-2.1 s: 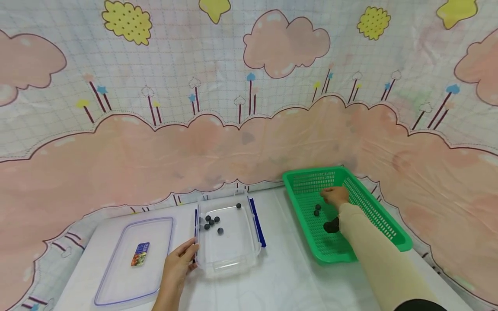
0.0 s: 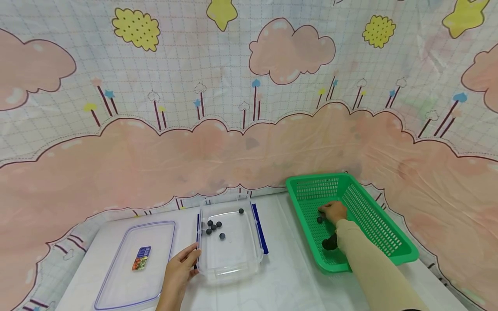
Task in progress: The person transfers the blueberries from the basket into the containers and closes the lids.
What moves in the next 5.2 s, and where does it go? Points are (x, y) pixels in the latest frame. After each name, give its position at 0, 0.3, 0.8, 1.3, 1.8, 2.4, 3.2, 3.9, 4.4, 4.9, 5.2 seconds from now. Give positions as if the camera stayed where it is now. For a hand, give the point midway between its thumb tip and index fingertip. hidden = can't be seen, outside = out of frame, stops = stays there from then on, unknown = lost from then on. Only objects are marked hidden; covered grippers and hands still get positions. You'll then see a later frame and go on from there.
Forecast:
blueberry: (321, 213) (319, 212) (313, 207) (307, 202) (299, 204) (290, 202) (264, 203) (249, 207) (237, 214) (230, 214) (228, 213)
right hand: (315, 209) (313, 208) (306, 202) (300, 198) (294, 200) (285, 201) (259, 201) (244, 206) (232, 213) (225, 214) (223, 212)

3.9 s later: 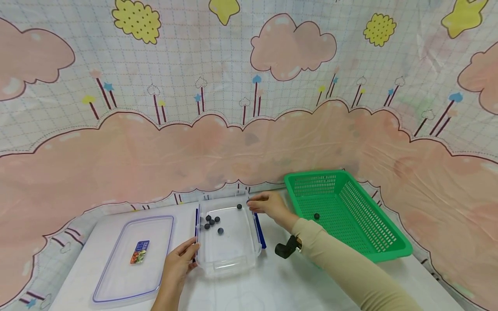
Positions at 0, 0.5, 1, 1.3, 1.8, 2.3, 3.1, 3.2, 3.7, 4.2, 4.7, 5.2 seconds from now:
blueberry: (248, 203) (236, 210) (229, 210) (227, 209) (224, 212) (224, 221) stops
right hand: (243, 202) (231, 209) (224, 210) (222, 208) (219, 212) (220, 216) (298, 185) (306, 188) (310, 210) (309, 215) (308, 214) (306, 210)

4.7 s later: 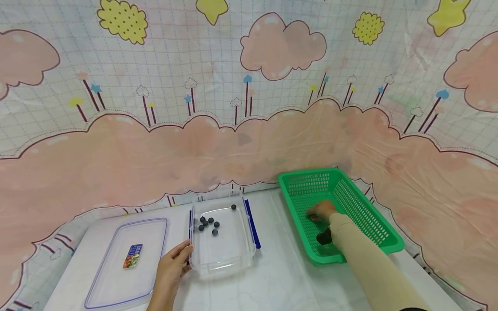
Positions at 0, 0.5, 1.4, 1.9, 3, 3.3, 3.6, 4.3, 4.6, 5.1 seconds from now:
blueberry: (308, 215) (305, 210) (299, 194) (294, 189) (260, 192) (252, 197) (244, 201) (231, 206) (225, 207) (222, 210)
right hand: (302, 212) (299, 208) (293, 192) (288, 187) (255, 192) (247, 196) (239, 200) (227, 205) (219, 206) (216, 211)

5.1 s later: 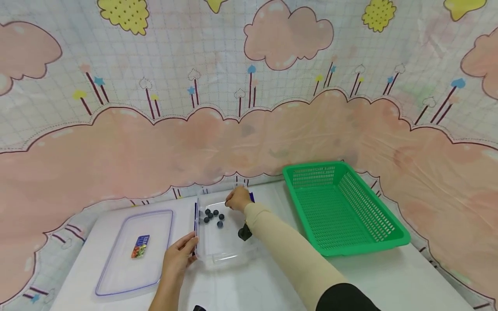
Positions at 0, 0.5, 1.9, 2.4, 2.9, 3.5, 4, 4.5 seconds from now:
blueberry: (226, 204) (227, 212) (221, 214) stops
right hand: (221, 205) (222, 211) (242, 194) unknown

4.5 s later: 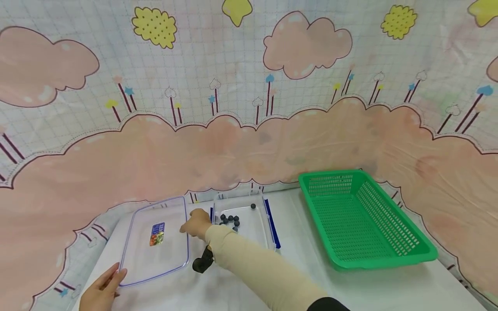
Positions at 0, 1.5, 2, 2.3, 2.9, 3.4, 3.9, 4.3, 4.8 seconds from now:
clear plastic lid with blue rim and label: (156, 239) (239, 219) (241, 220) stops
left hand: (118, 265) (206, 237) (210, 238) (210, 238) (210, 238) (211, 238) (210, 239) (199, 239) (198, 235)
right hand: (181, 222) (257, 209) (259, 210) (259, 211) (259, 213) (260, 213) (259, 213) (269, 213) (270, 223)

